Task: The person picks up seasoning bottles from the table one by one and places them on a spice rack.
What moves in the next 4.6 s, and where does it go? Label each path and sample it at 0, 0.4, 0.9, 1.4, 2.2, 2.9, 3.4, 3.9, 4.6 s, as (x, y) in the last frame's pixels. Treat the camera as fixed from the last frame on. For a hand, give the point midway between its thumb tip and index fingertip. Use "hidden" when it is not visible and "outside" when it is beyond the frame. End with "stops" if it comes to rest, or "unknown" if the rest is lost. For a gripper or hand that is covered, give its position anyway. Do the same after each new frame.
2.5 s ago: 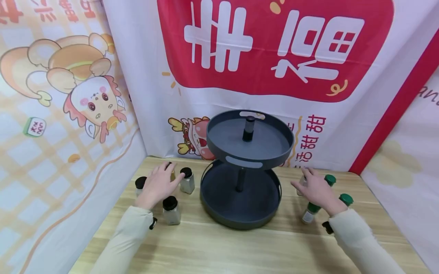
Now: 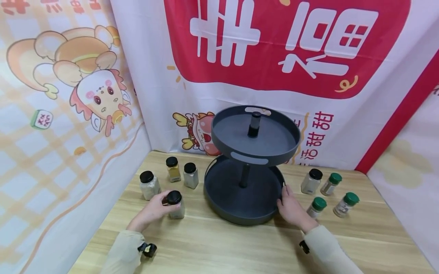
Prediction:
small square spice jar with black lid: (176, 205) (177, 205) (177, 205) (178, 202) (198, 186) (210, 176) (212, 174) stops
left hand: (177, 198) (177, 199) (177, 201) (179, 198) (199, 183) (210, 174) (213, 170) stops

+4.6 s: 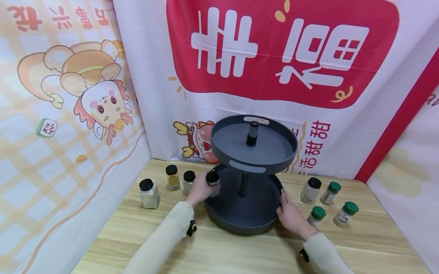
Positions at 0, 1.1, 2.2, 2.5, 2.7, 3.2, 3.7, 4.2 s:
left hand: (214, 181) (214, 181) (203, 182) (195, 185) (192, 185) (186, 183) (187, 180) (189, 179)

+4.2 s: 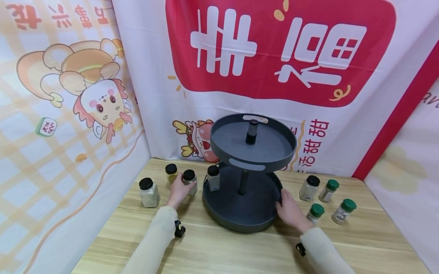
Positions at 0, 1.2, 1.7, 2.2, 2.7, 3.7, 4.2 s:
small square spice jar with black lid: (190, 182) (190, 181) (190, 182) (188, 184) (188, 181) (203, 181) (210, 184)
left hand: (189, 178) (189, 178) (189, 178) (188, 180) (188, 178) (203, 178) (211, 182)

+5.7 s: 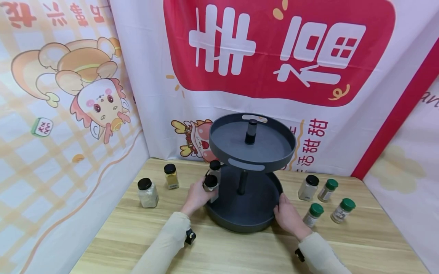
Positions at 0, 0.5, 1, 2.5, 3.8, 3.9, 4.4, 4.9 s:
left hand: (212, 185) (212, 185) (212, 186) (211, 186) (193, 192) (190, 193) (180, 203) (169, 209)

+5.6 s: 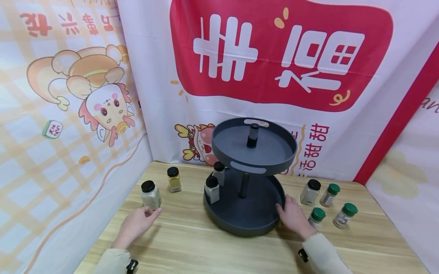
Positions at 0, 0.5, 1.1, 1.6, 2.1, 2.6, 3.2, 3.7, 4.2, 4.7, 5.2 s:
wide black-lidded jar of white seasoning: (151, 196) (151, 196) (150, 195) (150, 196) (151, 196) (151, 195) (151, 195) (152, 196) (155, 197) (162, 195) (172, 192)
left hand: (156, 212) (147, 201) (146, 193) (146, 192) (149, 192) (149, 192) (149, 192) (150, 193) (152, 193) (161, 192) (172, 189)

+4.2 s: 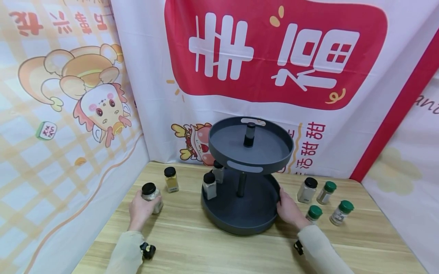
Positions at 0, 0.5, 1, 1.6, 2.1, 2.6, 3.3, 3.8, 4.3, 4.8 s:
wide black-lidded jar of white seasoning: (152, 198) (159, 196) (169, 192) (181, 188) (190, 186) (197, 187) (206, 187) (211, 191) (213, 193) (213, 194)
left hand: (149, 194) (158, 192) (169, 189) (181, 184) (190, 183) (197, 184) (207, 183) (213, 187) (213, 188) (213, 190)
right hand: (276, 193) (276, 194) (276, 195) (277, 196) (276, 197) (276, 199) (276, 200) stops

